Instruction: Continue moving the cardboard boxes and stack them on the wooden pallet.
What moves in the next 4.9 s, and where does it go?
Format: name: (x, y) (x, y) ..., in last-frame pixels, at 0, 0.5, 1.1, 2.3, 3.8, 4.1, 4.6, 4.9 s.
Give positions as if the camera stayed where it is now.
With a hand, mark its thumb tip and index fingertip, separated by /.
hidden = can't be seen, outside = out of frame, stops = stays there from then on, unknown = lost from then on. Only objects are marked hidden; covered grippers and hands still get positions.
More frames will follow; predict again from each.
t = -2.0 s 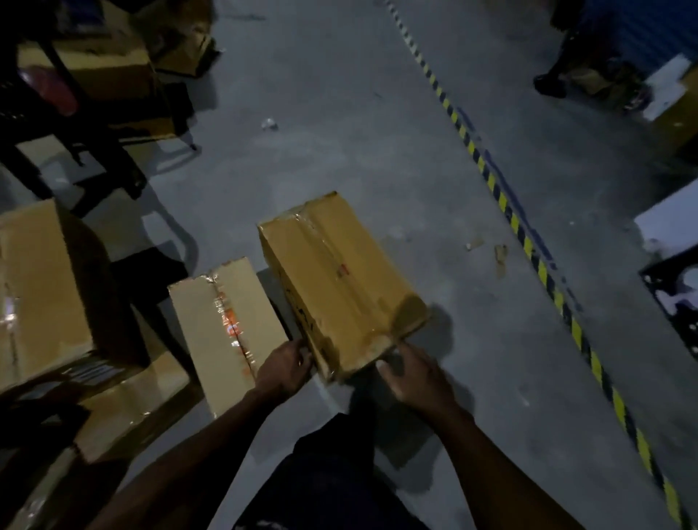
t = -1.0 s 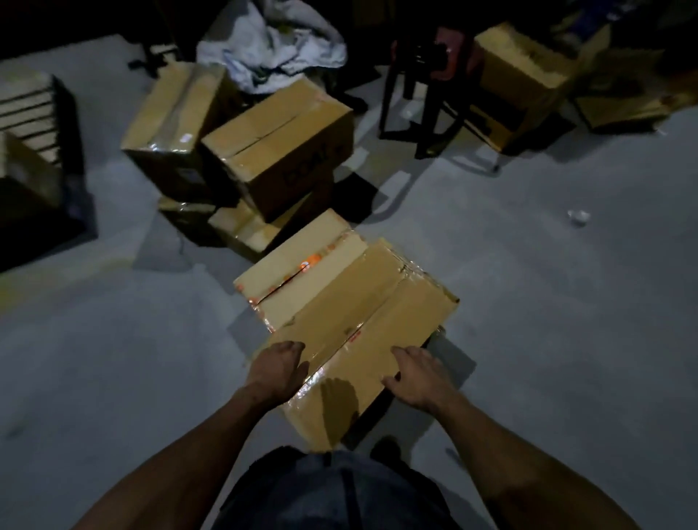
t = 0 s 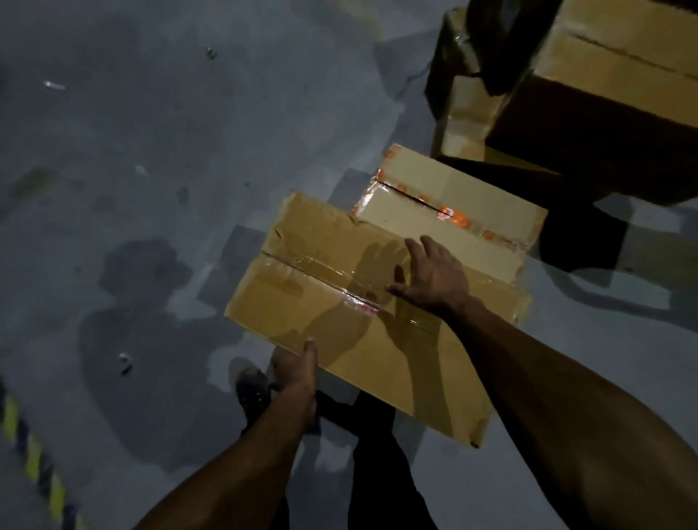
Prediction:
brown cardboard box with small red mark: (369, 308) (367, 311) (331, 298) outside outside outside outside outside
left hand: (308, 342)/(287, 359) (319, 332)/(327, 349) (258, 282)/(257, 305) outside outside outside outside outside
right hand: (384, 284)/(409, 236) (382, 277)/(405, 242) (358, 253)/(406, 227) outside outside outside outside outside

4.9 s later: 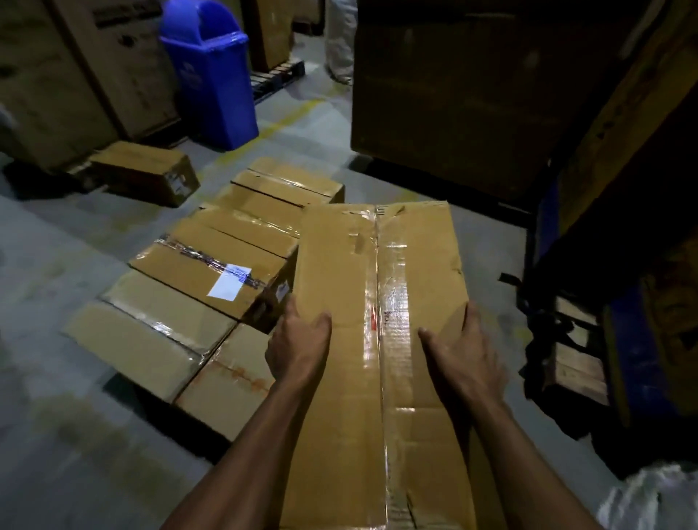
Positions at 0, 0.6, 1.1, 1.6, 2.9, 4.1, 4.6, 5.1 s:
brown cardboard box with small red mark: (380, 344) (372, 291) (371, 297) (365, 295) (328, 326) (332, 320) stops
left hand: (323, 307)/(288, 290) (339, 284)/(301, 295) (343, 295)/(310, 312) (342, 299)/(320, 316) (318, 332)/(291, 348) (386, 405)/(362, 396) (387, 399)/(369, 393) (397, 403)/(378, 408)
right hand: (423, 325)/(475, 300) (401, 240)/(409, 214) (386, 250)/(390, 227) (369, 261)/(370, 243) (341, 302)/(341, 281) (403, 347)/(383, 327) (400, 346)/(380, 327) (404, 358)/(394, 349)

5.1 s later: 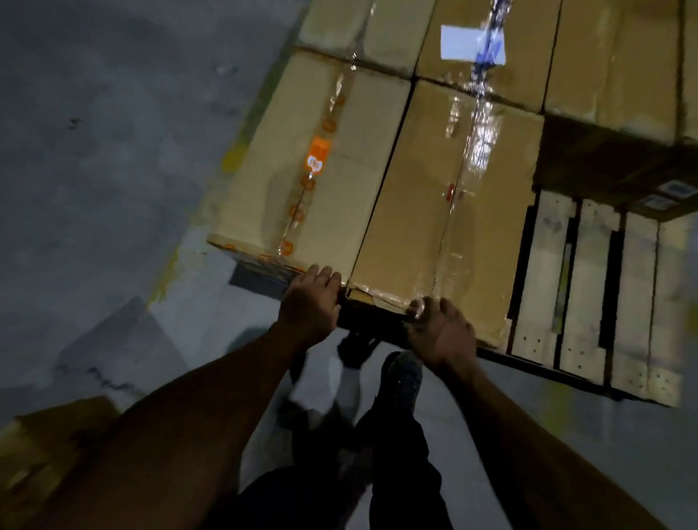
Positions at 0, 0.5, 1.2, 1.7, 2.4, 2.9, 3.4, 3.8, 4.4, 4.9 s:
left hand: (330, 314)/(323, 288) (91, 339)/(93, 298) outside outside outside outside (283, 46)/(317, 25) (304, 74)/(321, 56) (310, 72)/(326, 59) (300, 77)/(323, 56)
right hand: (405, 323)/(420, 307) (226, 312)/(278, 279) (92, 28)/(167, 61) outside outside outside (260, 72)/(287, 80) (284, 113)/(303, 96) stops

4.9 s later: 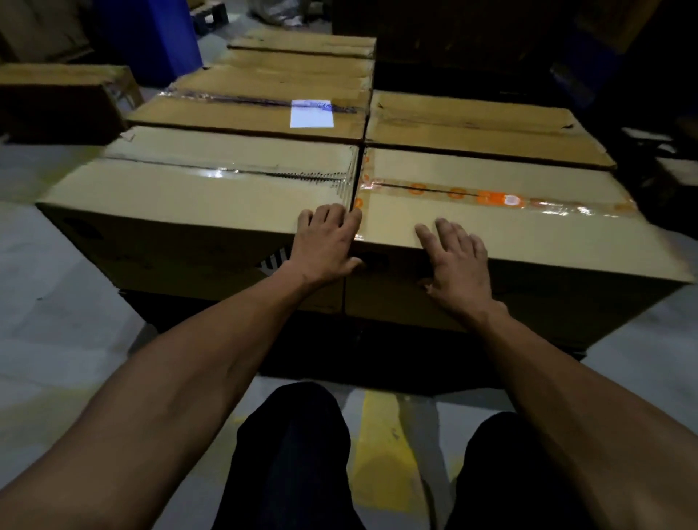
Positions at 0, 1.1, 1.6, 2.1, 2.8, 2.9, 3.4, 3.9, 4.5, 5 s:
left hand: (362, 260)/(358, 208) (363, 262)/(358, 205) (469, 259)/(401, 259) unknown
right hand: (420, 280)/(421, 220) (474, 283)/(493, 226) outside unknown

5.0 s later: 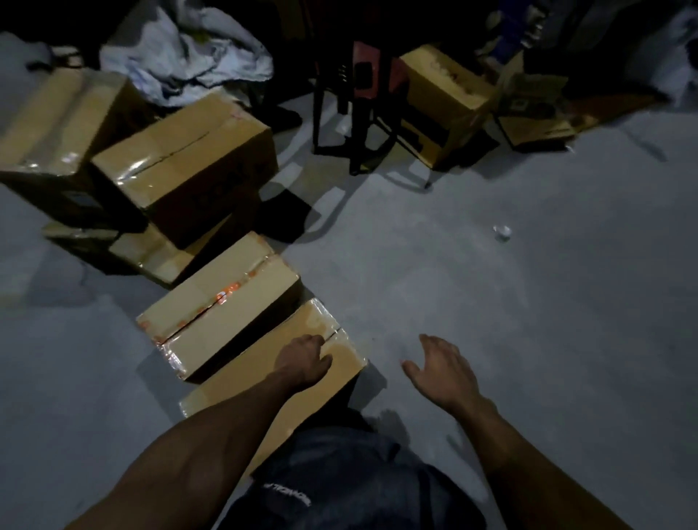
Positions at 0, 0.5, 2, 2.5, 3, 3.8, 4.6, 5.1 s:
brown cardboard box with pale taped seam: (275, 388) (275, 388) (280, 382) (279, 388) (286, 383) (114, 384) outside outside
left hand: (329, 355)/(317, 343) (330, 339)/(310, 343) (294, 411)/(311, 440) (295, 409)/(307, 417) (279, 422)/(291, 434) (23, 500)/outside outside outside
right hand: (404, 357)/(425, 331) (388, 284)/(384, 266) (286, 344)/(267, 333) (284, 352)/(268, 340) (278, 349)/(263, 333) (138, 307)/(134, 265) outside outside

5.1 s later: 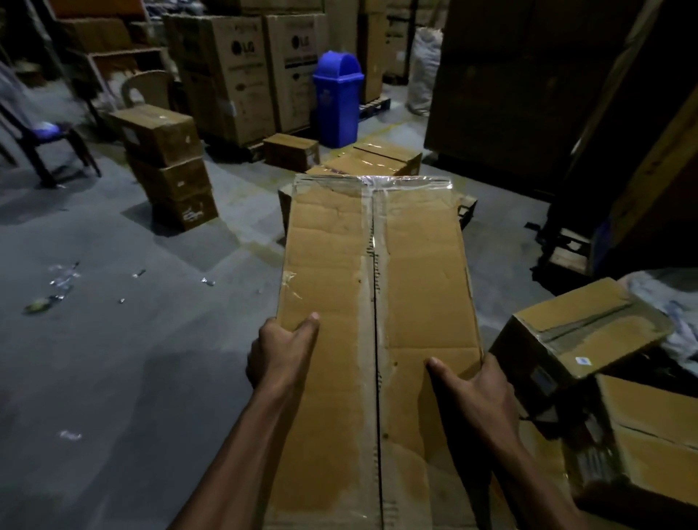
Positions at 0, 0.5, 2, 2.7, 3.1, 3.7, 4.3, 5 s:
brown cardboard box with pale taped seam: (376, 344) (397, 240) (497, 146) (516, 120) (505, 110) (477, 116) (459, 149) (438, 180)
left hand: (312, 311)/(289, 332) (363, 215)/(351, 231) (477, 132)/(468, 141) (495, 112)/(490, 120) (487, 104)/(481, 114) (463, 115)/(456, 122) (449, 150)/(440, 157) (432, 181)/(420, 188)
right hand: (430, 358)/(464, 347) (431, 247)/(453, 254) (517, 146)/(530, 155) (535, 116)/(545, 123) (522, 106)/(530, 111) (486, 109)/(488, 114) (466, 143)/(469, 146) (447, 175)/(448, 177)

